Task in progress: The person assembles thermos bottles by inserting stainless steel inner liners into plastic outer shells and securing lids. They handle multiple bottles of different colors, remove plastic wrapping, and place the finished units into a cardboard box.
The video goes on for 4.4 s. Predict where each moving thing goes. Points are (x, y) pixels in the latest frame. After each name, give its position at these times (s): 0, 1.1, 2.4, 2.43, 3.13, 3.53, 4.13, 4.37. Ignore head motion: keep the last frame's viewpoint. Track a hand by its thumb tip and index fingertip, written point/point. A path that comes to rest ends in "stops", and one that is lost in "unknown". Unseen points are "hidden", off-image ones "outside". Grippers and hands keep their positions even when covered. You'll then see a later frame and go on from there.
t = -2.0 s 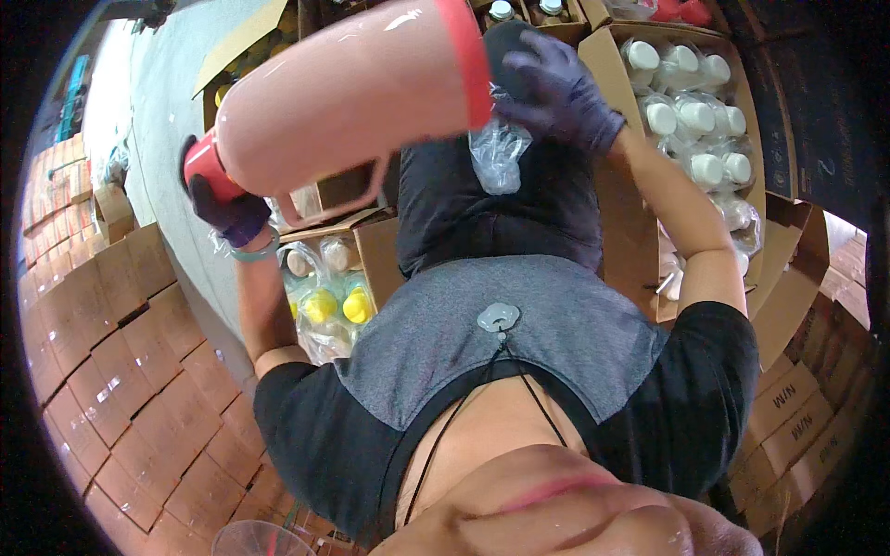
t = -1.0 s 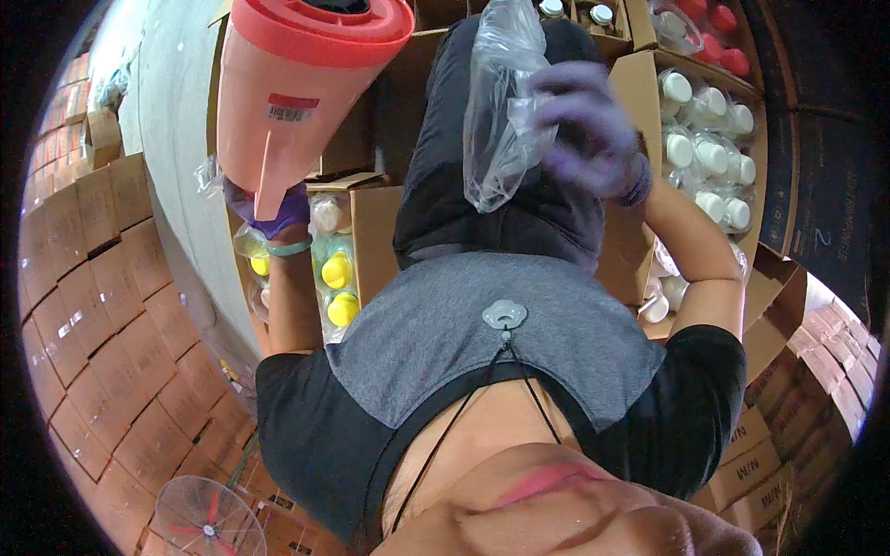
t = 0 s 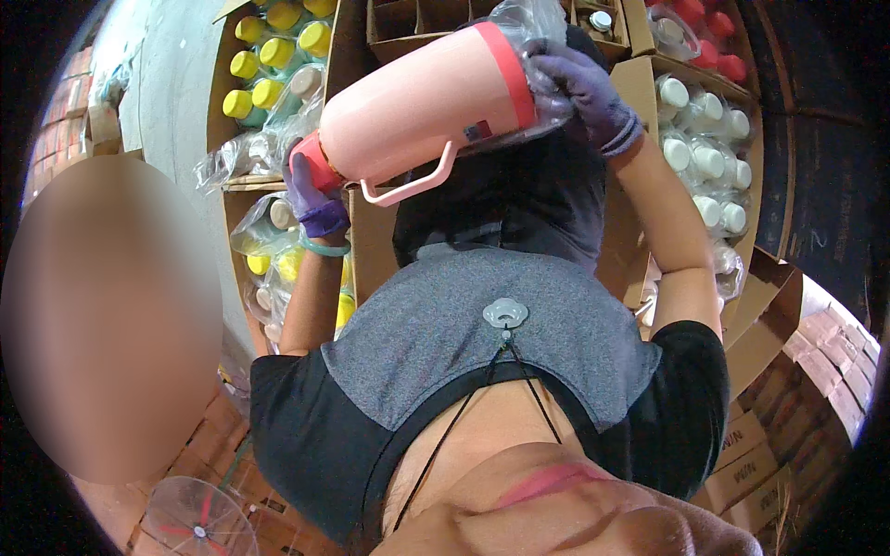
pink thermos with red cap: (414, 108) (246, 242) hidden hidden (252, 211) stops
clear plastic bag: (534, 67) (257, 239) hidden hidden hidden (269, 223) stops
cream thermos with beige cap: hidden hidden (212, 236) (211, 236) (537, 54) (522, 56) (457, 69) (453, 86)
clear plastic bag: hidden hidden (162, 252) (157, 259) outside (501, 43) (494, 62) (488, 69)
left hand: (293, 158)/(306, 140) (206, 226)/(173, 222) (120, 204)/(137, 176) (105, 200)/(125, 175) unknown
right hand: (540, 62)/(518, 54) (418, 167)/(380, 129) (420, 136)/(401, 83) (426, 129)/(410, 72) (607, 111)/(601, 73) (555, 122)/(557, 93) (523, 89)/(535, 71) (548, 71)/(548, 54)

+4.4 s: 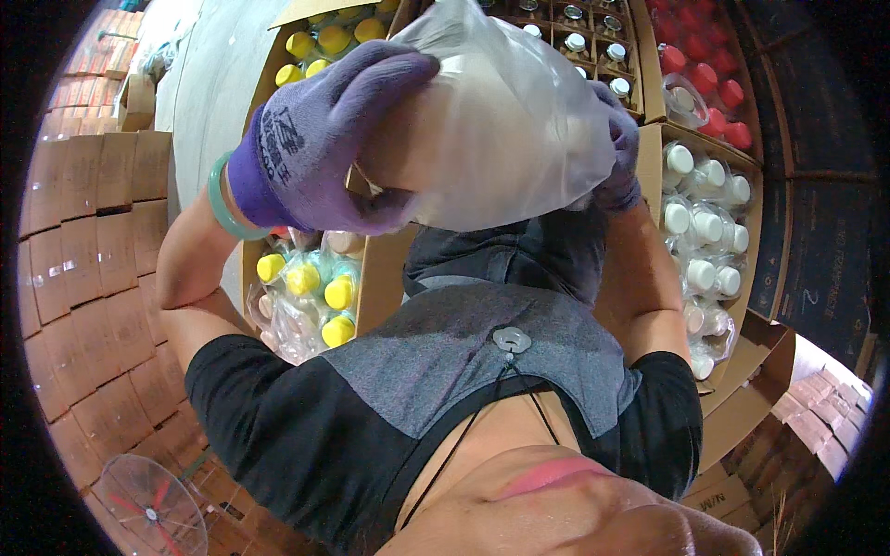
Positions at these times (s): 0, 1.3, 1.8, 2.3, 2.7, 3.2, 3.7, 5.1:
cream thermos with beige cap: (480, 136) (495, 114) (526, 117) (540, 154) (540, 154) (540, 154) (548, 160) (531, 165)
clear plastic bag: (512, 125) (579, 206) stops
beige thermos base lid: hidden (608, 100) (608, 54) (564, 68) (564, 68) (564, 68) (588, 72) (655, 188)
left hand: (394, 190)/(434, 68) (340, 126)/(362, 102) (475, 225)/(467, 199) (380, 33)/(391, 23) (505, 47)/(503, 28) (468, 13)/(491, 10) (504, 53)/(503, 31) (443, 164)/(417, 71)
right hand: (560, 131)/(562, 117) (601, 174)/(617, 61) (624, 90)/(609, 67) (714, 84)/(706, 63) (667, 53)/(640, 19) (672, 59)/(658, 38) (602, 88)/(595, 69) (666, 163)/(630, 142)

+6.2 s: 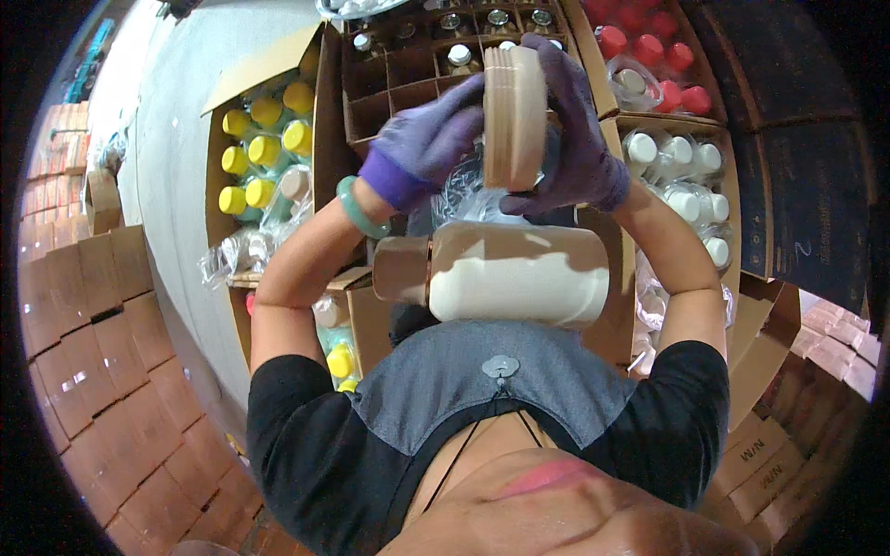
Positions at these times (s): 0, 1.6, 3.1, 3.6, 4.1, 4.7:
cream thermos with beige cap: (501, 274) (501, 274) (483, 223) (478, 210) (505, 204) (529, 190)
beige thermos base lid: (515, 118) (543, 56) hidden (545, 67) stops
shiny silver inner liner: (460, 58) (467, 49) (647, 140) (590, 201) hidden hidden
left hand: (473, 119)/(483, 70) (473, 49)/(476, 30) (410, 272)/(408, 206) (403, 265)/(406, 198) (409, 251)/(385, 174) (399, 200)/(393, 172)
right hand: (510, 179)/(542, 46) (533, 40)/(566, 18) (721, 181)/(689, 149) (580, 233)/(581, 159) (569, 235)/(572, 175) (596, 212)/(600, 184)

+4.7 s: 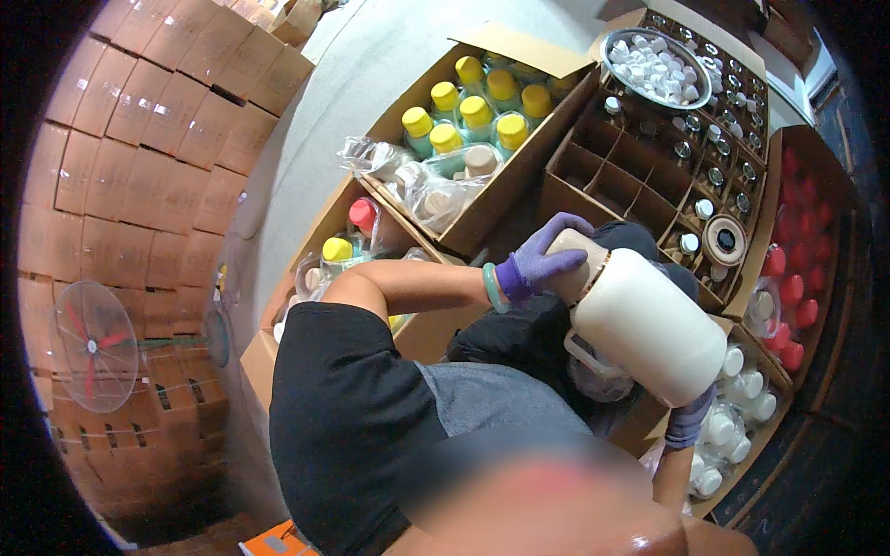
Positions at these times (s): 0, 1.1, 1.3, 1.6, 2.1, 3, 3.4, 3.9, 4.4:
cream thermos with beige cap: (640, 322) (613, 282) (619, 283) (604, 262) (614, 264) (644, 285) (657, 295) (663, 315) (658, 323)
beige thermos base lid: (725, 239) (724, 244) (731, 251) (726, 280) (691, 316) (709, 368) (705, 386) (726, 391) (731, 406)
left hand: (583, 256)/(590, 230) (543, 231)/(554, 237) (554, 244)/(562, 233) (538, 219)/(559, 230) (543, 201)/(562, 213) (577, 211)/(596, 185) (588, 185)/(603, 165) (572, 323)/(635, 235) (576, 184)/(607, 181)
right hand: (672, 379)/(689, 361) (715, 258)/(741, 218) (731, 260)/(753, 225) (710, 329)/(757, 228) (668, 366)/(720, 270) (710, 368)/(724, 330) (714, 376)/(726, 334) (719, 397)/(737, 347) (715, 413)/(736, 353)

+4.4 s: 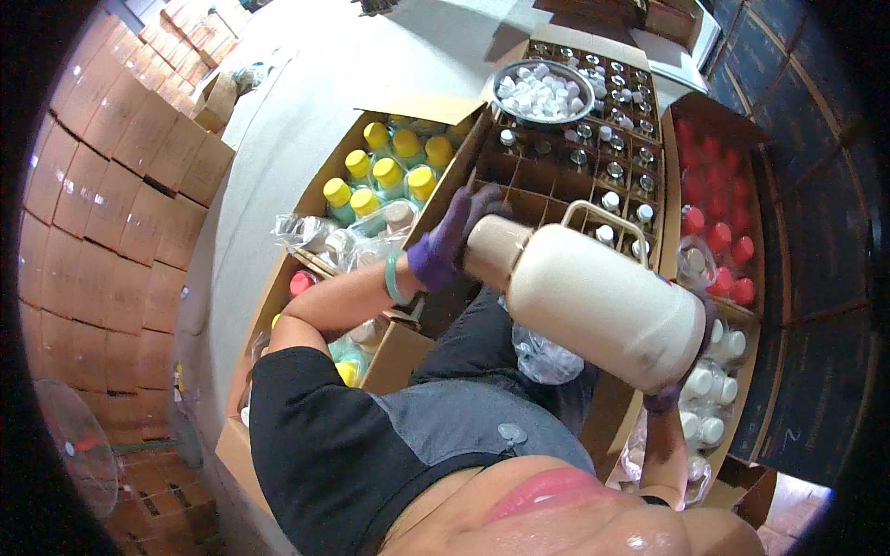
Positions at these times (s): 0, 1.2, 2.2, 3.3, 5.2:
cream thermos with beige cap: (591, 303) (546, 278) (556, 294) (558, 303) (563, 304)
clear plastic bag: (547, 357) (547, 357) (547, 357) (547, 357) (611, 180)
beige thermos base lid: (688, 345) (615, 308) (659, 331) (639, 278) (591, 244)
left hand: (476, 198)/(505, 193) (487, 260)/(497, 239) (429, 269)/(464, 209) (475, 373)/(479, 340) (593, 166)/(600, 146)
right hand: (672, 352)/(674, 302) (636, 332)/(645, 300) (626, 347)/(633, 321) (653, 296)/(637, 288) (660, 204)/(663, 199)

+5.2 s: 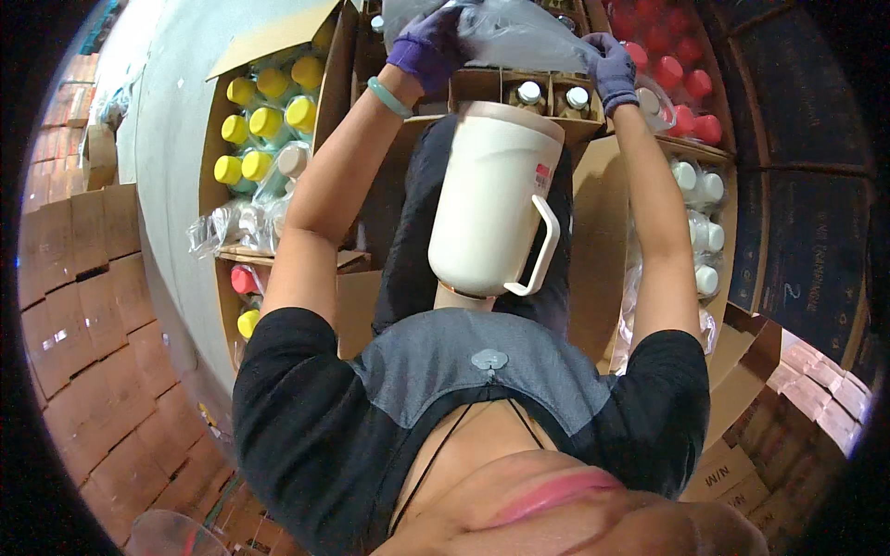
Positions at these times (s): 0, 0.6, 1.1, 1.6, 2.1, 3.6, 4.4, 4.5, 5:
cream thermos with beige cap: (495, 206) (495, 206) (489, 209) (477, 196) (656, 201) (638, 272) (738, 215) (754, 178) (693, 109)
clear plastic bag: (508, 33) (491, 139) (487, 214) (470, 226) (676, 212) (648, 291) (748, 227) (763, 187) (702, 118)
bagged pink thermos with red cap: hidden hidden hidden hidden hidden (667, 126) (712, 79) (707, 48) outside
left hand: (474, 27)/(476, 0) (452, 218)/(452, 206) (425, 348)/(426, 333) (384, 350)/(381, 349) (627, 91)/(630, 62) (645, 121)/(642, 114) (692, 23)/(688, 11) outside outside
right hand: (579, 45)/(582, 39) (569, 220)/(576, 224) (545, 270)/(532, 267) (533, 242)/(527, 224) (645, 236)/(650, 224) (624, 312)/(626, 305) (708, 233)/(720, 225) (729, 187)/(735, 181) (666, 107)/(671, 115)

